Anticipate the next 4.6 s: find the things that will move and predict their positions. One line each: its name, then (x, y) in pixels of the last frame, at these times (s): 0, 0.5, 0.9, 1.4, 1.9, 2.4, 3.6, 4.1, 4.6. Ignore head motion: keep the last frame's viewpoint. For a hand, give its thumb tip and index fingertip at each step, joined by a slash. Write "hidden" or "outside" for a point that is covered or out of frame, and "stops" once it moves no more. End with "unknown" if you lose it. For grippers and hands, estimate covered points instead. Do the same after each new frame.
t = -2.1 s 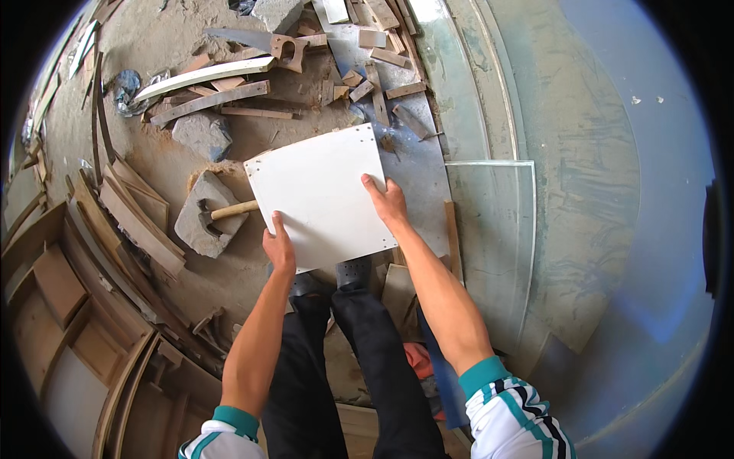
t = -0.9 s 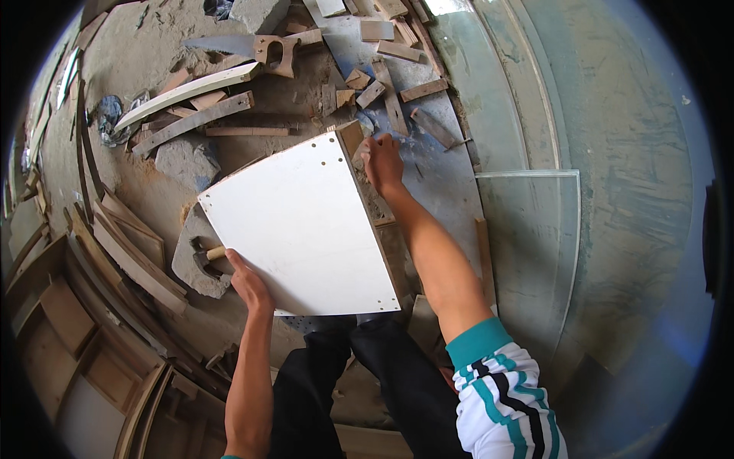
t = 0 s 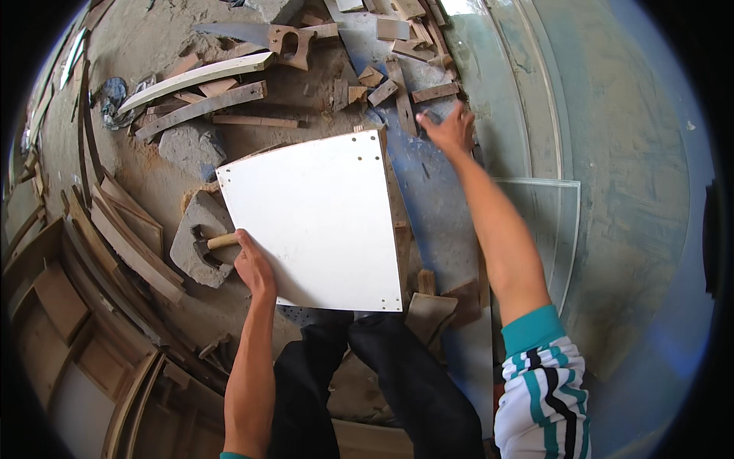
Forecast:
white-topped wooden stool: (315, 223) (321, 219) (360, 226) (328, 247) (326, 240) (287, 260) (276, 313) (278, 329) (275, 313)
left hand: (238, 230)/(265, 253) (243, 225)/(268, 243) (295, 227)/(297, 240) (288, 253)/(296, 260) (287, 238)/(290, 255) (314, 239)/(273, 216) (315, 275)/(301, 246) (328, 276)/(315, 249) (254, 218)/(263, 214)
right hand: (423, 118)/(458, 104) (411, 112)/(411, 117) (432, 217)/(427, 220) (410, 221)/(415, 229) (411, 225)/(416, 234) (359, 261)/(343, 197) (345, 231)/(368, 182) (335, 273)/(322, 236) (233, 215)/(246, 202)

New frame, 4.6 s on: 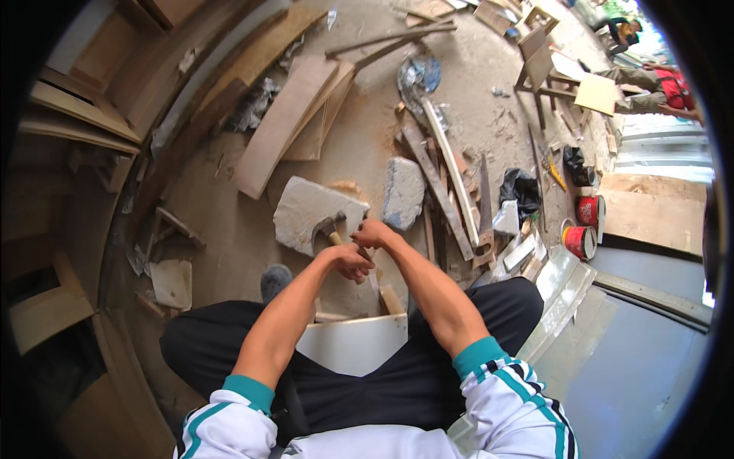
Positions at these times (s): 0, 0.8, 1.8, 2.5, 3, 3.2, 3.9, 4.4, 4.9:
claw hammer with wooden handle: (335, 236) (335, 236) (335, 236) (338, 241) (404, 215) (455, 215) (474, 218) (489, 234) (401, 246)
long weathered wooden strip: (437, 184) (437, 184) (437, 184) (437, 184) (437, 184) (437, 184) (437, 184) (437, 152) (343, 197)
left hand: (372, 269)/(370, 270) (368, 240)/(360, 234) (336, 232)/(334, 234) (312, 240)/(312, 240) (338, 230)/(338, 229) (357, 229)/(355, 229) (389, 220)/(385, 218) (412, 175)/(418, 181) (349, 194)/(349, 205)
right hand: (351, 237)/(362, 244) (378, 241)/(386, 236) (388, 254)/(391, 251) (333, 249)/(349, 231) (397, 227)/(409, 221) (448, 230)/(459, 223) (460, 227)/(470, 225) (475, 225)/(469, 220) (402, 238)/(397, 242)

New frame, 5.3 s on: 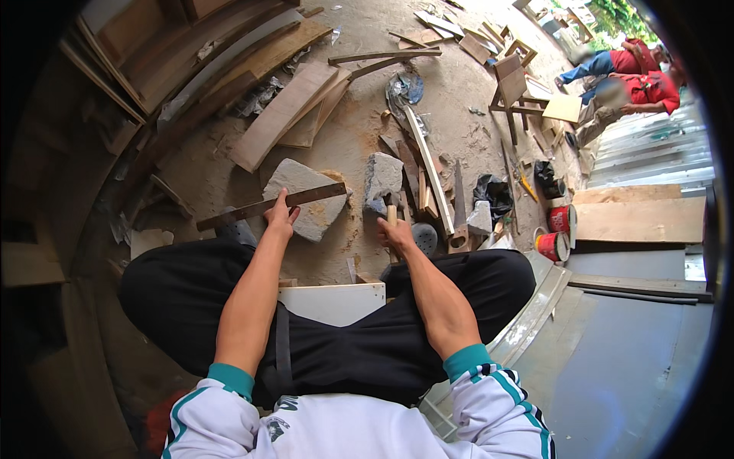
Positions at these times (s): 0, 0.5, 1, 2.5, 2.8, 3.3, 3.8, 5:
claw hammer with wooden handle: (391, 215) (392, 224) (391, 225) (381, 217) (372, 211) (374, 199) (379, 205) (385, 204)
long weathered wooden strip: (273, 205) (290, 197) (294, 189) stops
left hand: (287, 188)/(283, 198) (301, 184)/(277, 208) (312, 190)/(301, 203) (330, 184)/(324, 176) (333, 186)/(328, 180) (332, 186)/(328, 184) (331, 185)/(327, 184) (333, 184)/(331, 176)
right hand: (377, 219)/(379, 226) (377, 233)/(379, 235) (377, 235)/(378, 237) (373, 226)/(377, 233) (364, 220)/(370, 227) (366, 209)/(370, 213) (366, 213)/(370, 214) (373, 212)/(375, 220)

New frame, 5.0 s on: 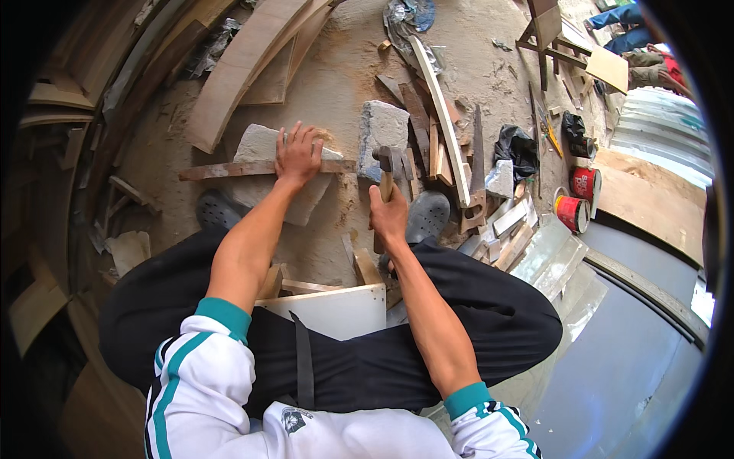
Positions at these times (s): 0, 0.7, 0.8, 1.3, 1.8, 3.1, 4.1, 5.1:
claw hammer with wooden handle: (387, 182) (362, 191) (364, 186) (388, 187) (454, 142) (371, 207) (392, 146) (420, 144)
long weathered wooden strip: (268, 168) (266, 166) (267, 168) (271, 163) (289, 138) (222, 164) (267, 143) (308, 137)
left hand: (319, 143)/(316, 133) (317, 143)/(314, 128) (316, 143)/(313, 128) (327, 166)/(323, 146) (333, 117)/(330, 104) (304, 132)/(289, 127) (317, 110)/(299, 135) (353, 107)/(321, 141)
right hand: (371, 187)/(374, 195) (353, 194)/(357, 198) (354, 193)/(357, 198) (374, 194)/(376, 201) (441, 163)/(453, 176) (381, 233)/(386, 222) (396, 180)/(398, 152) (407, 158)/(442, 157)

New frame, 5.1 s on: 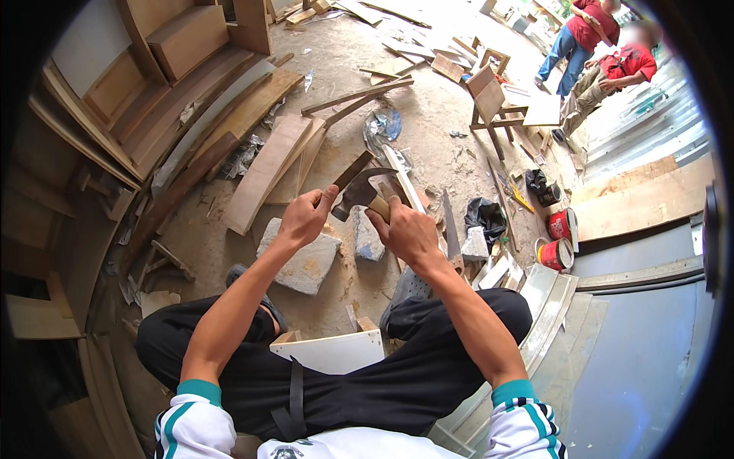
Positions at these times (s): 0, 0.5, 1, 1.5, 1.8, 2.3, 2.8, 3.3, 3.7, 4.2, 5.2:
claw hammer with wooden handle: (377, 205) (376, 201) (359, 246) (330, 243) (324, 248) (319, 243) (340, 241) (330, 252) (326, 252) (314, 253) (305, 238)
long weathered wooden strip: (313, 209) (317, 207) (284, 267) (284, 292) (280, 292) (274, 297) (280, 271) (274, 261) (273, 264) (267, 267) (266, 264)
left hand: (335, 187)/(321, 214) (339, 184)/(325, 214) (333, 249)/(325, 244) (316, 273)/(309, 256) (312, 270)/(306, 252) (310, 272)/(301, 261) (320, 262)/(318, 249) (299, 254)/(296, 247) (301, 247)/(296, 251) (296, 245)/(292, 243) (304, 245)/(304, 233)
right hand: (369, 213)/(395, 213) (370, 206)/(393, 211) (355, 248)/(372, 262) (338, 248)/(351, 254) (332, 248)/(341, 253) (331, 242)/(341, 247) (349, 240)/(356, 247) (324, 239)/(329, 248) (331, 249)/(338, 248) (309, 236)/(325, 246) (302, 213)/(311, 235)

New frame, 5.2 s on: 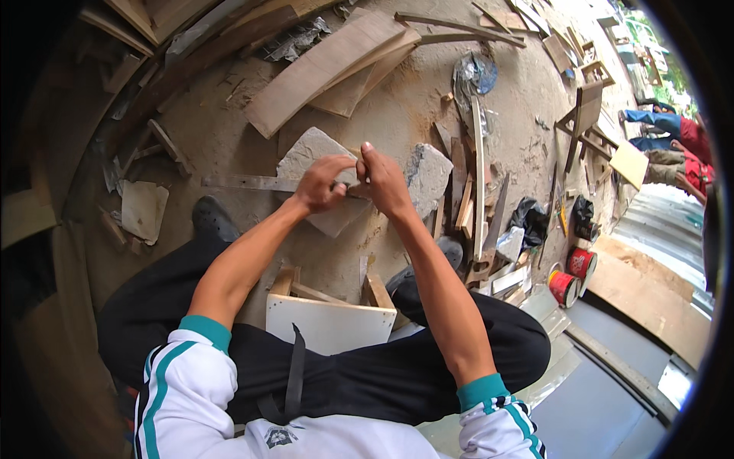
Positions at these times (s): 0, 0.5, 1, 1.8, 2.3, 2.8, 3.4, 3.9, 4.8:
claw hammer with wooden handle: (352, 174) (364, 174) (355, 184) (357, 194) (360, 197) (377, 192) (420, 149) (357, 153) (318, 152)
long weathered wooden strip: (287, 185) (295, 186) (295, 186) (286, 187) (287, 182) (299, 182) (318, 164) (365, 188) (358, 208)
left hand: (345, 178)/(350, 163) (372, 185)/(366, 185) (366, 185)/(363, 186) (326, 185)/(320, 161) (313, 197)/(317, 179) (324, 192)/(323, 172) (349, 155)/(338, 135) (358, 175)/(346, 165) (346, 190)/(327, 179)
right hand: (366, 147)/(365, 178) (460, 131)/(430, 117) (443, 130)/(429, 110) (418, 153)/(392, 171) (437, 167)/(413, 184) (416, 156)/(409, 176) (436, 165)/(440, 159) (369, 157)/(377, 152) (323, 151)/(328, 140)

